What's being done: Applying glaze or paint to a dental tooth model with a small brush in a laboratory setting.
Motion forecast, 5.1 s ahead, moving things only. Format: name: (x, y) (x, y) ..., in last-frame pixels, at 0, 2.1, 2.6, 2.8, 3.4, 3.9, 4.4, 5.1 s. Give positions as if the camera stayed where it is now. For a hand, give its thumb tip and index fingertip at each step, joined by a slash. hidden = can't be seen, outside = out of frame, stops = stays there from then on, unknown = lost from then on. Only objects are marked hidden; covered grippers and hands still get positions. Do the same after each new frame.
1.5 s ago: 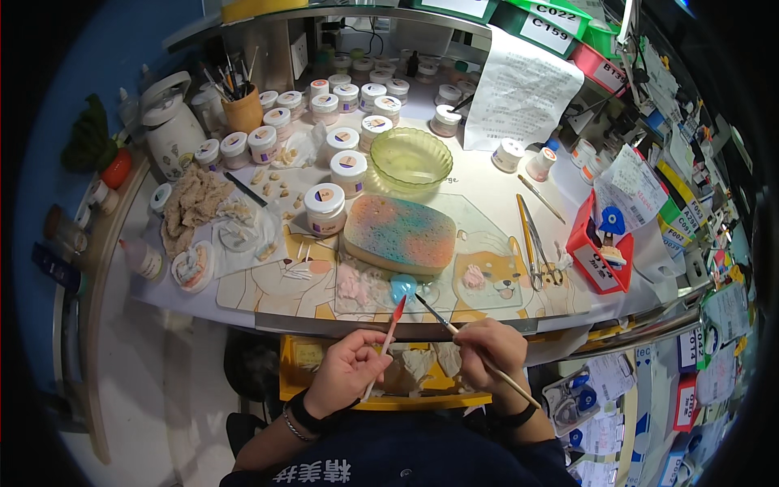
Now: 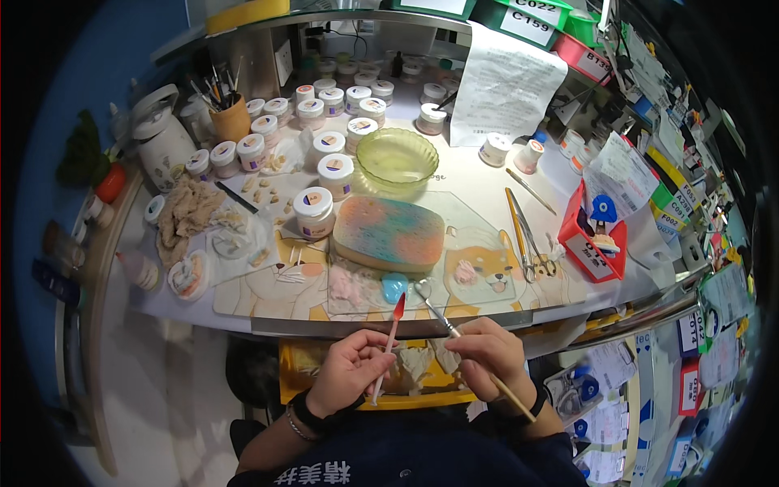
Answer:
wooden-handled paintbrush: (476, 356) (537, 268) (541, 296) (537, 312) (383, 354) (439, 376) (437, 373) (456, 163)
white dental tooth model: (190, 275) (190, 275) (189, 275) (188, 277) (329, 390) (395, 408) (393, 406) (361, 387)
left hand: (391, 357)/(395, 344) (203, 321)/(158, 283) (211, 294)/(169, 256) (211, 295)/(168, 261) (340, 425)/(304, 358) (389, 439)/(393, 380) (382, 438)/(397, 399) (371, 410)/(369, 376)
right hand: (462, 359)/(449, 341) (521, 266)/(513, 262) (532, 298)/(529, 291) (532, 318)/(525, 298) (374, 398)/(341, 367) (423, 404)/(407, 390) (412, 402)/(400, 379) (434, 164)/(428, 162)

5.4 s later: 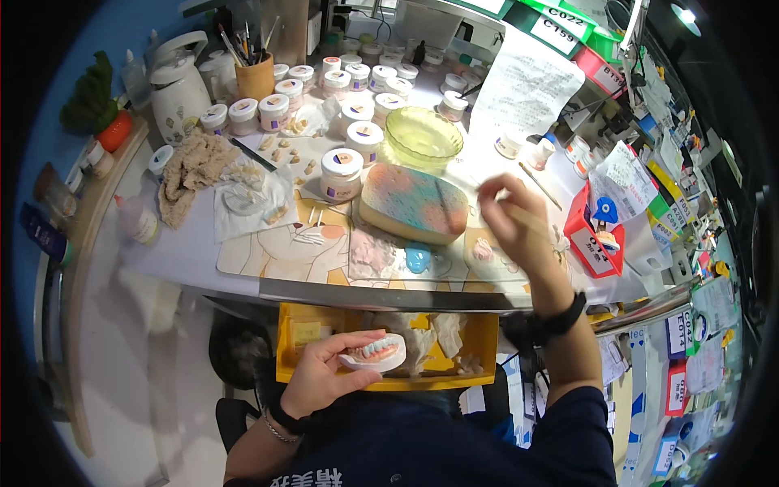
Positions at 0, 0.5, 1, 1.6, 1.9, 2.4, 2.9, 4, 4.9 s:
wooden-handled paintbrush: (508, 209) (502, 326) (506, 325) (505, 310) (504, 309) (473, 400) (472, 401) (468, 402) (492, 331)
white dental tooth model: (375, 353) (390, 349) (396, 351) (394, 353) (394, 355) (392, 352) (393, 354) (392, 354) (379, 341)
left hand: (377, 379)/(380, 339) (382, 376)/(385, 338) (380, 378)/(385, 339) (378, 380)/(382, 342) (378, 383)/(382, 346) (379, 380)/(382, 348) (382, 384)/(387, 353) (382, 384)/(387, 353) (370, 368)/(367, 339)
right hand: (484, 202)/(481, 195) (495, 322)/(486, 314) (475, 298)/(473, 291) (469, 288)/(466, 280) (467, 287)/(466, 278) (435, 380)/(425, 379) (432, 379)/(424, 378) (430, 378)/(422, 374) (476, 318)/(467, 306)

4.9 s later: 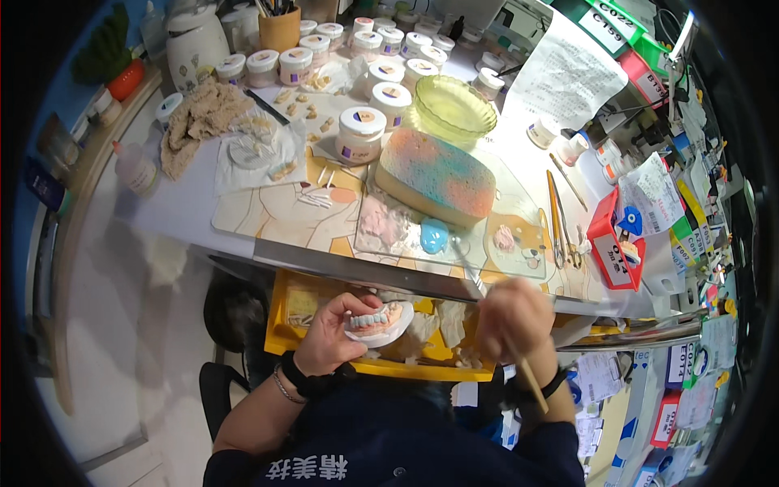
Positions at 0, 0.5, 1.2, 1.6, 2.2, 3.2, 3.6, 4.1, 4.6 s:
wooden-handled paintbrush: (504, 330) (460, 393) (457, 396) (457, 397) (457, 398) (457, 399) (522, 168) (529, 299) (521, 307)
right hand: (488, 312)/(481, 298) (423, 360)/(417, 356) (418, 361)/(415, 357) (420, 363)/(415, 361) (420, 363)/(414, 362) (417, 365)/(415, 361) (520, 171)/(500, 159) (505, 269)/(498, 261) (488, 277)/(484, 270)

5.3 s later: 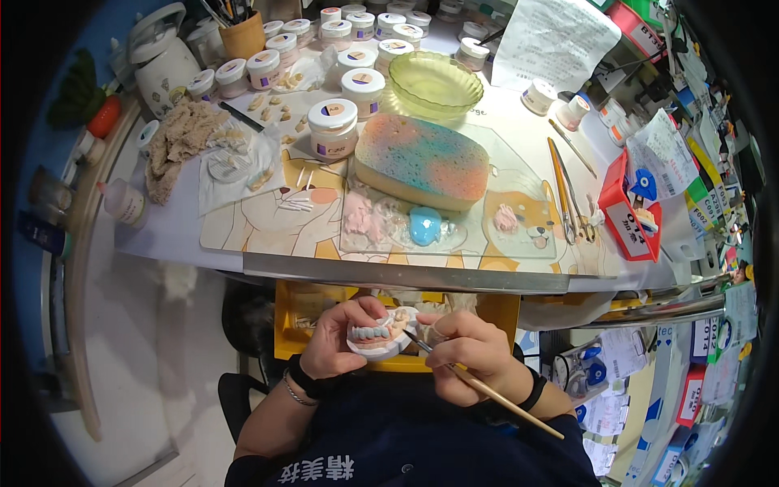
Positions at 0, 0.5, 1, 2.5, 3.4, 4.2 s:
wooden-handled paintbrush: (483, 388) (477, 391) (479, 390) (473, 395) (466, 359) (454, 365)
white dental tooth model: (381, 334) (383, 337) (383, 338) (382, 336) (379, 342) (388, 349)
left hand: (365, 363)/(371, 331) (365, 369)/(373, 335) (366, 369)/(372, 337) (368, 369)/(372, 336) (364, 374)/(367, 340) (379, 386)/(384, 342)
right hand: (439, 365)/(431, 362) (427, 365)/(418, 362) (429, 365)/(419, 362) (425, 369)/(413, 365) (418, 359)/(408, 328) (419, 362)/(408, 338)

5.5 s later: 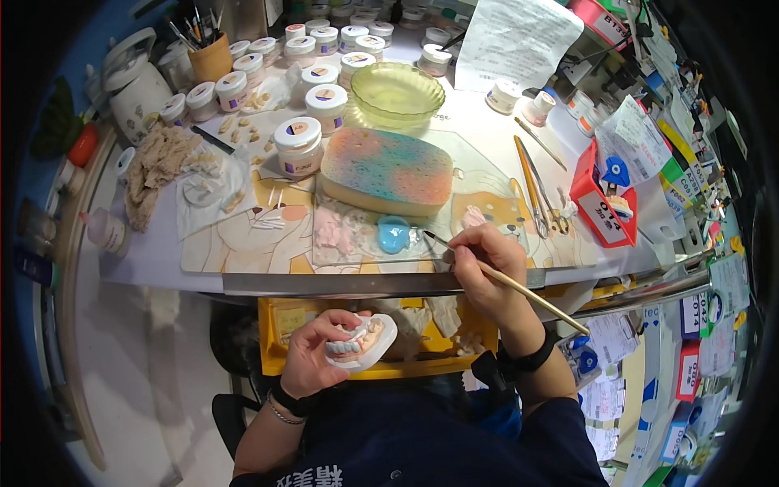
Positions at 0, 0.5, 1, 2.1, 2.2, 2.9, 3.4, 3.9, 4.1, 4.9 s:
wooden-handled paintbrush: (506, 281) (460, 387) (462, 386) (459, 387) (465, 390) (459, 388) (513, 267) (503, 293) (499, 295) (457, 378)
left hand: (353, 375)/(345, 342) (358, 369)/(352, 338) (359, 372)/(354, 341) (359, 372)/(354, 341) (360, 372)/(354, 341) (359, 372)/(354, 341) (367, 365)/(356, 330) stops
right hand: (458, 249)/(454, 246) (407, 367)/(400, 362) (404, 366)/(398, 359) (406, 366)/(398, 362) (408, 368)/(400, 365) (405, 367)/(396, 364) (470, 241)/(469, 233) (455, 265)/(452, 259) (453, 264)/(450, 256) (426, 353)/(418, 348)

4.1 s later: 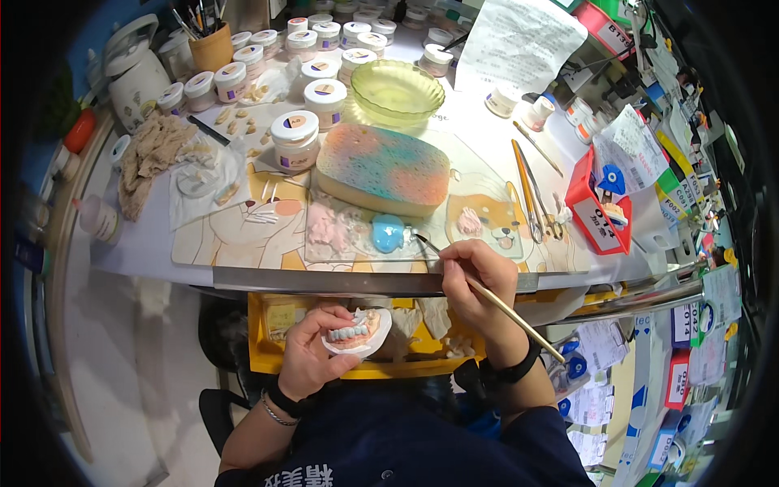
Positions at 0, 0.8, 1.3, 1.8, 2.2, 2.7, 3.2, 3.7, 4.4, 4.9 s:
wooden-handled paintbrush: (492, 298) (448, 380) (469, 360) (445, 391) stops
right hand: (447, 265)/(444, 257) (417, 354)/(409, 348) (436, 333)/(434, 325) (403, 364)/(395, 357) (395, 362)/(388, 354) stops

